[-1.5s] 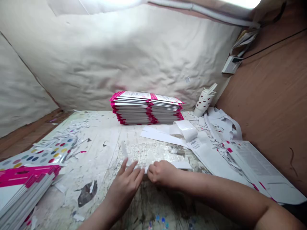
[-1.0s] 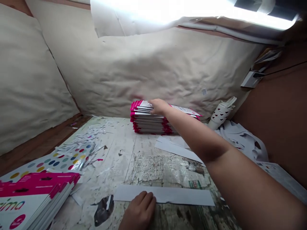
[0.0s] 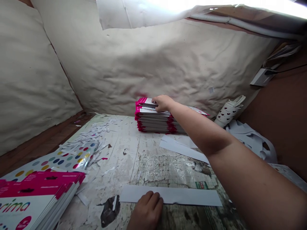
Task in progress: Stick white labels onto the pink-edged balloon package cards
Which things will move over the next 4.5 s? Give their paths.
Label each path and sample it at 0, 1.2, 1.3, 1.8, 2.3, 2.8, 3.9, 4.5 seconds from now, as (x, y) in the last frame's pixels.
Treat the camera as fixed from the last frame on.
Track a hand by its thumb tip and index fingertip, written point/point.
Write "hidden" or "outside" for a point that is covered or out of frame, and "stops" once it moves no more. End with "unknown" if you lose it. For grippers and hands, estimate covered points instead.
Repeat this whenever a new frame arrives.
first bundle of pink-edged balloon packages: (150, 103) (113, 53) (112, 49) (196, 185) (218, 197) outside (215, 222) (227, 201)
single happy birthday balloon package: hidden (110, 132) (110, 132) (98, 148) (119, 93) hidden hidden hidden
left hand: (158, 206)/(162, 202) (157, 200)/(162, 198) (151, 196)/(155, 189) (119, 144)/(104, 136) (117, 100)/(114, 96) (181, 150)/(179, 170) outside/(201, 221) (157, 227)/(151, 198)
right hand: (157, 109)/(153, 104) (138, 72)/(133, 70) (145, 70)/(137, 67) (229, 191)/(212, 183) (242, 215)/(245, 199) outside outside/(228, 223) (236, 194)/(223, 178)

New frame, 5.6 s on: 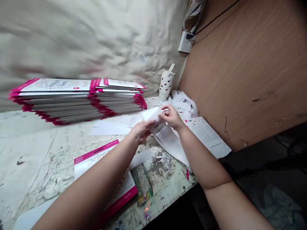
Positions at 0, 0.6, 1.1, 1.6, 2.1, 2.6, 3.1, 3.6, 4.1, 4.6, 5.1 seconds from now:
first bundle of pink-edged balloon packages: (105, 179) (105, 179) (105, 179) (105, 179) (105, 179) (105, 179) (96, 191) (97, 191) (96, 192) (93, 194) (90, 193)
white paper band: (140, 158) (140, 158) (140, 158) (140, 158) (59, 209) (57, 205) (93, 170) (95, 168) (95, 168) (91, 175) (84, 183)
long backing strip of barcode labels: (156, 121) (158, 122) (158, 121) (151, 126) stops
white barcode label: (159, 125) (159, 126) (160, 126) (133, 133) (128, 139) (137, 122) (95, 159) (93, 164) (101, 161) (101, 163) (105, 168)
left hand: (155, 120)/(154, 120) (156, 119)/(156, 117) (156, 115)/(158, 116) (79, 176)/(76, 173) unknown
right hand: (159, 116)/(161, 110) (165, 122)/(163, 119) (167, 123)/(164, 123) (145, 159)/(138, 133) (143, 162)/(133, 138) (141, 147)/(140, 125) (111, 190)/(98, 163) (114, 190)/(96, 168) (119, 189)/(106, 165) (119, 188)/(104, 166) (108, 164)/(115, 160)

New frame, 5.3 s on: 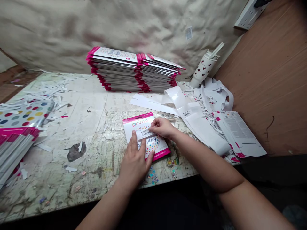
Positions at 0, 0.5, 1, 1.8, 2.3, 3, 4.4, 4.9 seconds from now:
first bundle of pink-edged balloon packages: (146, 138) (146, 138) (142, 139) (33, 150) outside stops
second white paper band: hidden hidden hidden (149, 106) (146, 103) (132, 121) (135, 137) (135, 137)
second bundle of pink-edged balloon packages: hidden hidden hidden hidden hidden hidden (95, 46) outside
left hand: (152, 152)/(145, 139) (154, 158)/(151, 144) (124, 137)/(125, 126) unknown
right hand: (148, 130)/(152, 128) (147, 142)/(147, 130) (156, 137)/(153, 132) (130, 139)/(129, 140) (155, 110)/(156, 111) (145, 126)/(145, 127) (115, 64)/(109, 57) (57, 14)/(48, 7)

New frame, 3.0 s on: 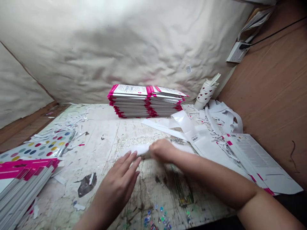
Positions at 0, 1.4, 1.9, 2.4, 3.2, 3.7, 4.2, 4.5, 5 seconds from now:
second white paper band: (144, 149) (146, 168) stops
second bundle of pink-edged balloon packages: hidden (121, 89) (73, 58) (93, 199) (96, 184) (141, 179) (163, 190) (180, 176) (153, 172)
single pink-edged balloon package: hidden hidden hidden (119, 91) (54, 111) (142, 187) hidden hidden hidden
right hand: (155, 153)/(155, 154) (131, 97)/(126, 92) (97, 74)/(92, 70) (115, 151)/(97, 147) (95, 114)/(83, 117) (173, 187)/(165, 161) (176, 214)/(176, 188) (191, 185)/(188, 176) (153, 166)/(157, 155)

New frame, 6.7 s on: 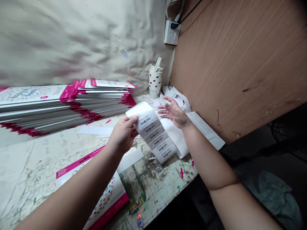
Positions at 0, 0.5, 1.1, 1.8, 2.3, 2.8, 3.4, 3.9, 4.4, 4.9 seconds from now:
second white paper band: (130, 158) (130, 158) (130, 158) (48, 216) outside (75, 187) (82, 185) (79, 183) (77, 193) (70, 204)
second bundle of pink-edged balloon packages: (94, 190) (94, 190) (94, 190) (94, 190) (94, 190) (74, 217) (81, 211) (84, 208) (83, 203) (91, 197)
second white barcode label: (145, 119) (149, 128) (153, 128) (117, 139) (118, 136) (64, 165) (80, 173) (83, 179) (75, 183) (92, 187)
left hand: (139, 118)/(139, 114) (151, 121)/(152, 120) (153, 121)/(157, 120) (47, 215)/(47, 203) outside (75, 199)/(67, 206) (88, 193)/(83, 197) (88, 188)/(91, 192) (99, 220)/(92, 197) (107, 216)/(96, 197)
right hand: (162, 110)/(163, 99) (156, 128)/(158, 125) (163, 130)/(158, 128) (132, 166)/(119, 142) (135, 157)/(126, 137) (91, 192)/(73, 168) (102, 204)/(86, 180) (105, 205)/(86, 184) (105, 205)/(83, 184) (94, 184)/(101, 177)

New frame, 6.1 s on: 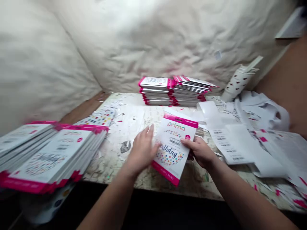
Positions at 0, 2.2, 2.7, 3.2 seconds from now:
third bundle of pink-edged balloon packages: hidden (187, 77) (194, 73) (159, 130)
right hand: (179, 140)/(179, 144) (189, 84)/(187, 78) (192, 74)/(188, 72) (189, 147)/(185, 134)

